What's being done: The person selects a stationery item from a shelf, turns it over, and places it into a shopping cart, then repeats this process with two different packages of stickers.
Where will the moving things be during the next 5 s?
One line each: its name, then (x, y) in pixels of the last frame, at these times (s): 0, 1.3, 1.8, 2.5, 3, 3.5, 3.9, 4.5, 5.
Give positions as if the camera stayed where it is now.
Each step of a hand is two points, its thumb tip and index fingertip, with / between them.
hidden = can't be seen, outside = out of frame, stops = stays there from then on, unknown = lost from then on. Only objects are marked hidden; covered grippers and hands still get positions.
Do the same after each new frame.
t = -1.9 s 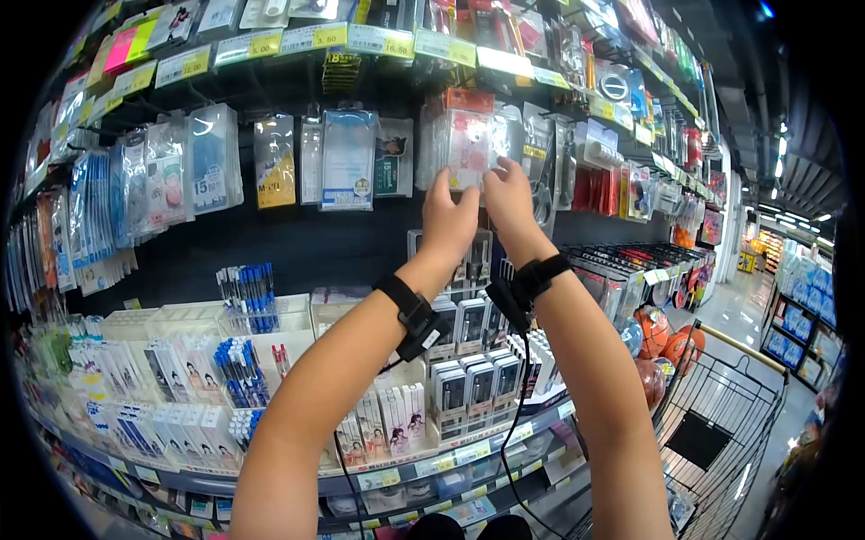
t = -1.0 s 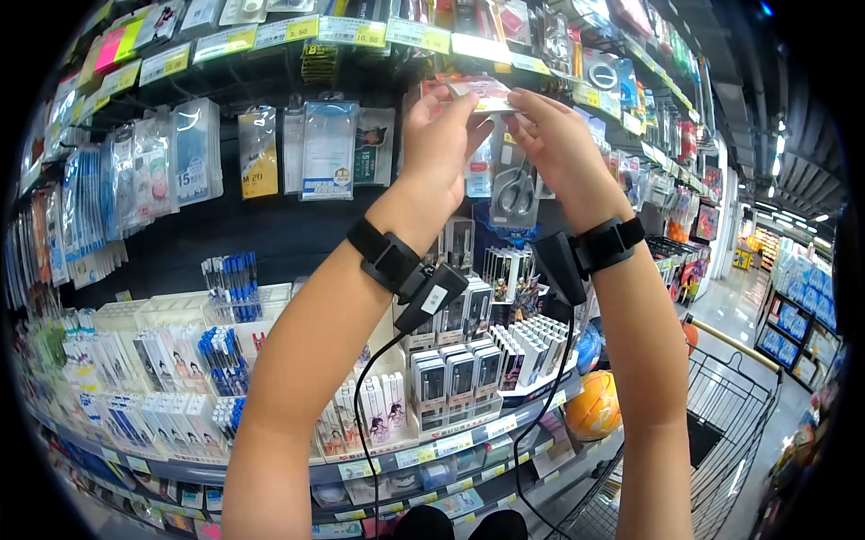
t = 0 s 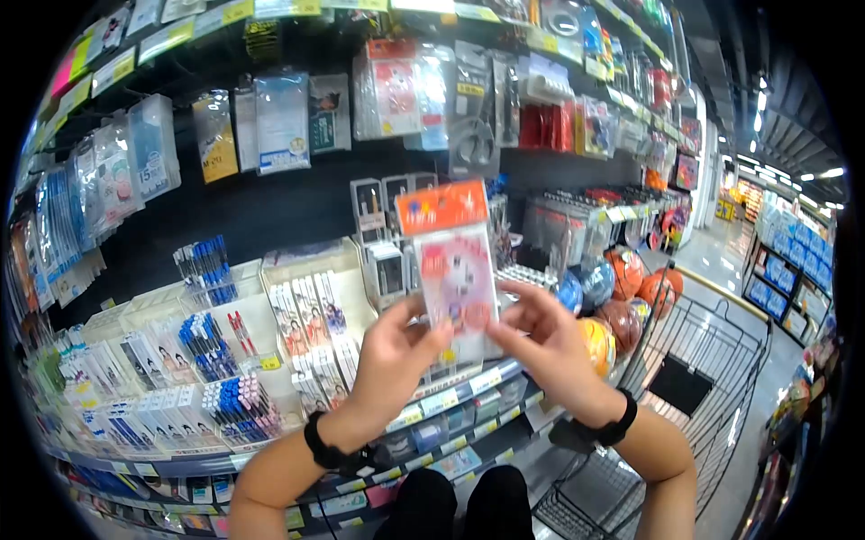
orange-topped panda play money pack: (454, 270) (543, 411) (538, 409) (548, 408) (597, 446) (702, 396) (692, 417) (599, 463) (586, 452)
left hand: (447, 328)/(446, 304) (525, 438)/(523, 426) (521, 434)/(523, 424) (532, 442)/(522, 408) (582, 462)/(608, 448) (684, 396)/(702, 393) (691, 417)/(687, 404) (603, 451)/(604, 456) (610, 457)/(613, 465)
right hand: (496, 332)/(498, 289) (546, 442)/(537, 441) (540, 437)/(530, 436) (552, 451)/(556, 445) (580, 502)/(589, 487) (688, 430)/(701, 406) (689, 427)/(691, 422) (598, 471)/(599, 471) (587, 475)/(591, 470)

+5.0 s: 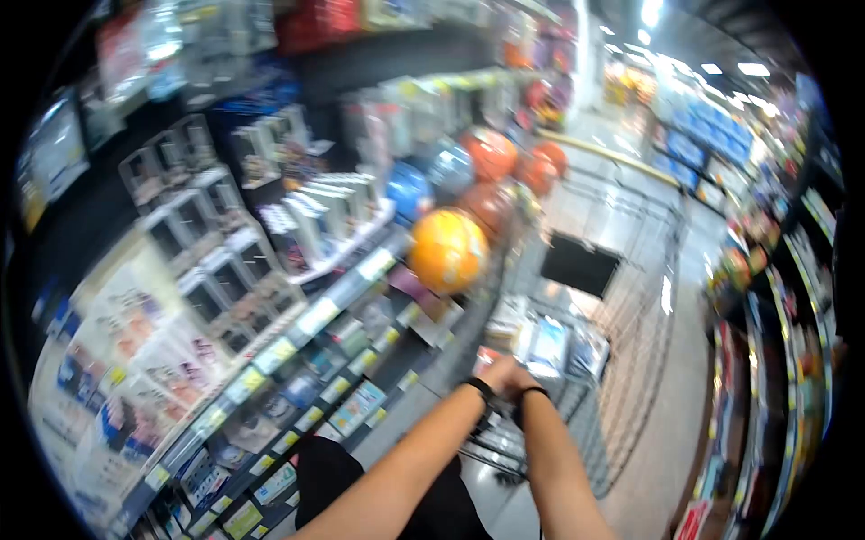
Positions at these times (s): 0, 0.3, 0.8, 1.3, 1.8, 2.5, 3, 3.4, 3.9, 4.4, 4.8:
orange-topped panda play money pack: (485, 362) (487, 368) (490, 379) (490, 379) (490, 379) (490, 379) (490, 379) (490, 379) (490, 379) hidden hidden
orange-topped panda play money pack: (122, 61) (122, 61) (122, 61) (109, 57) hidden (216, 340) (436, 403) (478, 375) (497, 357) (486, 372) (463, 370)
left hand: (518, 360)/(526, 368) (513, 302)/(528, 303) (98, 110)/(96, 96) (80, 92)/(90, 83) unknown
right hand: (497, 386)/(500, 379) (506, 311)/(511, 307) (145, 91)/(171, 70) (114, 62)/(127, 72) unknown

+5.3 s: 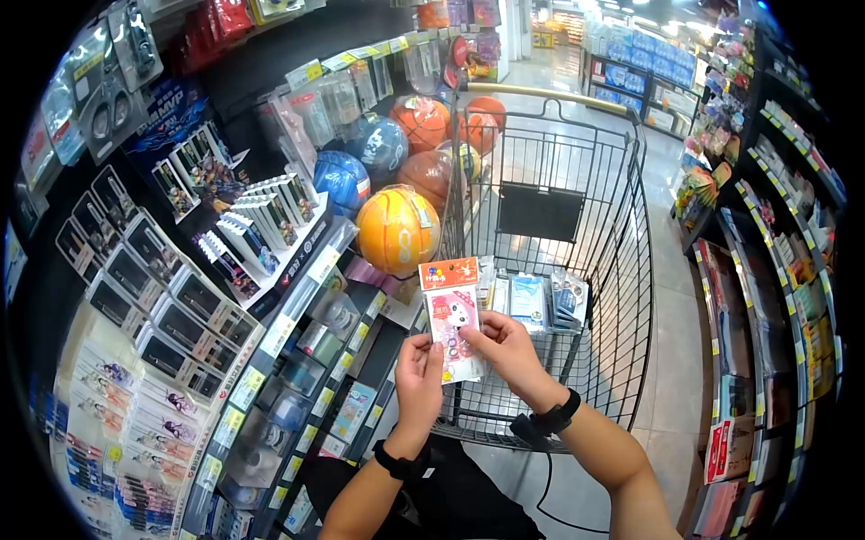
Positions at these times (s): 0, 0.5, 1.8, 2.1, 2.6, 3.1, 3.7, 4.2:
orange-topped panda play money pack: (454, 320) (446, 323) (497, 297) (476, 338) (471, 341) (469, 350) stops
left hand: (438, 347)/(436, 339) (430, 351)/(425, 336) (499, 289)/(495, 301) (487, 323)/(483, 335) (478, 333)/(482, 343) (498, 277)/(490, 275) unknown
right hand: (468, 330)/(461, 322) (458, 335)/(454, 329) (505, 312)/(502, 314) (482, 349)/(485, 348) (478, 360)/(485, 365) (505, 215)/(493, 219) unknown

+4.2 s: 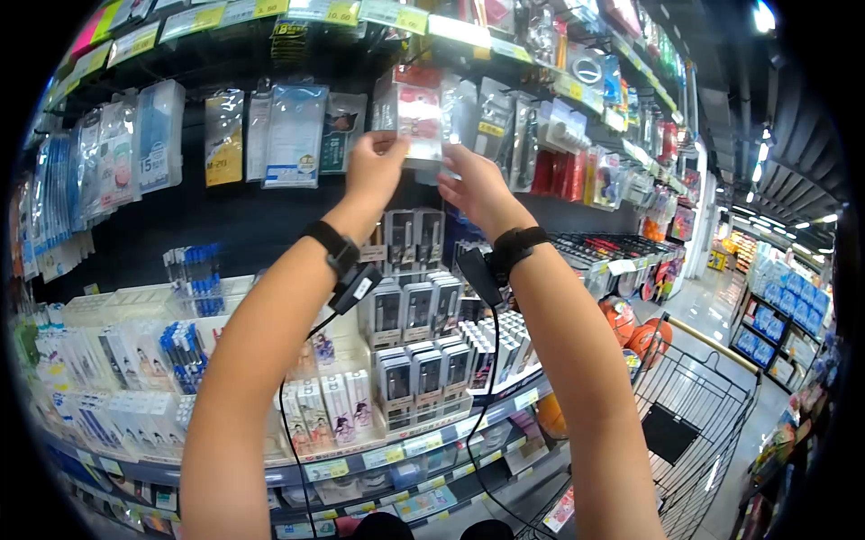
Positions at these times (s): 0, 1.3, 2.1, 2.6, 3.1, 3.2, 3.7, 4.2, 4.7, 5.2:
red-topped panda play money pack: (419, 115) (482, 147) (467, 496) (491, 477) (482, 503) (479, 504) (480, 502) (504, 497) (639, 451) (585, 500)
left hand: (406, 136)/(397, 138) (456, 196)/(442, 174) (458, 512)/(459, 503) (473, 505)/(479, 492) (460, 526)/(469, 516) (459, 528)/(468, 518) (458, 517)/(484, 517) (495, 508)/(496, 498) (628, 460)/(621, 446) (585, 507)/(579, 505)
right hand: (449, 146)/(444, 151) (527, 188)/(509, 201) (476, 520)/(470, 516) (499, 514)/(493, 501) (497, 501)/(491, 496) (496, 502)/(489, 498) (500, 499)/(492, 491) (526, 482)/(502, 486) (638, 459)/(632, 459) (578, 510)/(578, 510)

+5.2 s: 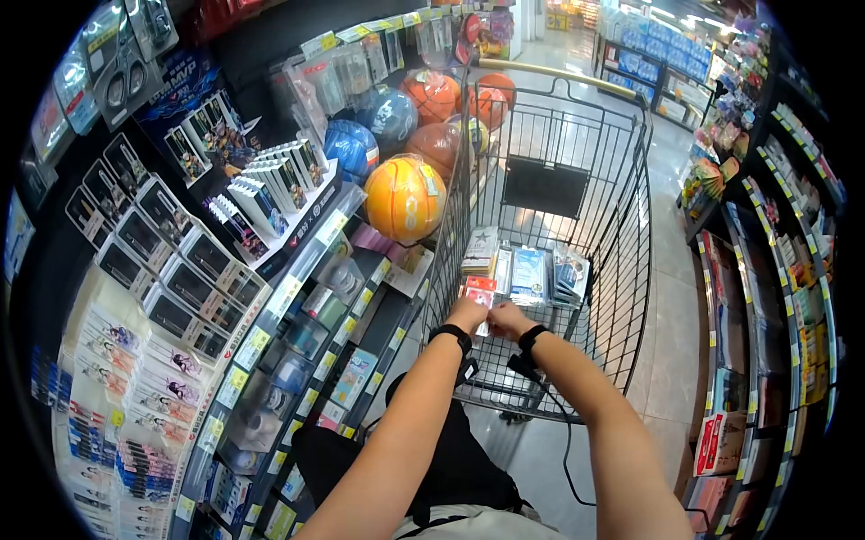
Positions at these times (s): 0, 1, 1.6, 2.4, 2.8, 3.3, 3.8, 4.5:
red-topped panda play money pack: (478, 304) (471, 302) (457, 327) stops
left hand: (486, 311)/(481, 309) (481, 296)/(486, 302) (341, 261)/(378, 264) unknown
right hand: (484, 315)/(484, 315) (479, 316)/(492, 324) (479, 265)/(486, 272) unknown

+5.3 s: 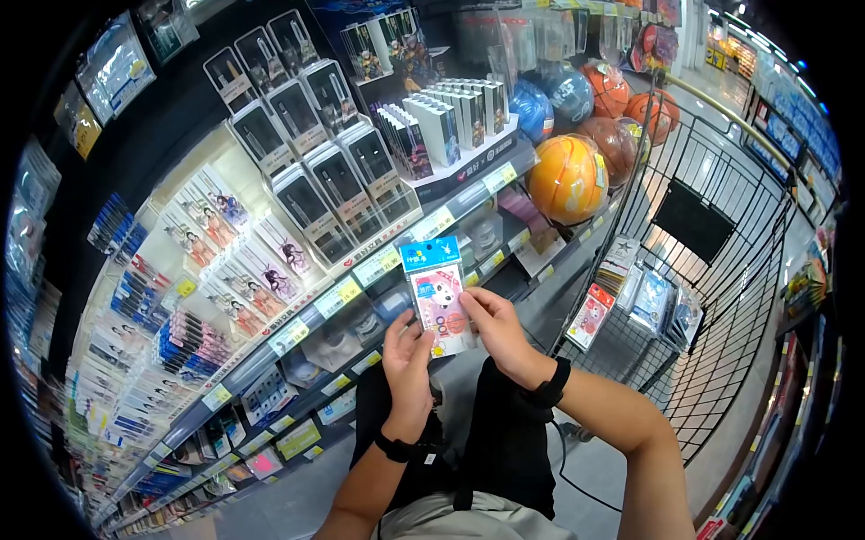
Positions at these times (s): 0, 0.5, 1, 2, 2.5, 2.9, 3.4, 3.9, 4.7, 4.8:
blue-topped panda play money pack: (439, 297) (427, 302) (338, 268) (386, 313) (448, 300) (444, 284) (427, 326) (431, 334) (411, 332) (412, 333)
left hand: (429, 334)/(416, 315) (422, 334)/(411, 318) (346, 302)/(333, 285) (371, 343)/(363, 320) (432, 364)/(431, 343) (518, 410)/(529, 398) (513, 427)/(523, 393) (412, 359)/(415, 352) (413, 366)/(423, 337) (410, 367)/(423, 339)
right hand: (466, 296)/(452, 299) (453, 306)/(441, 305) (422, 435)/(404, 404) (464, 306)/(445, 307) (455, 305)/(450, 295) (449, 298)/(450, 285) (437, 334)/(432, 318) (448, 321)/(437, 330) (435, 345)/(427, 332) (434, 347)/(427, 332)

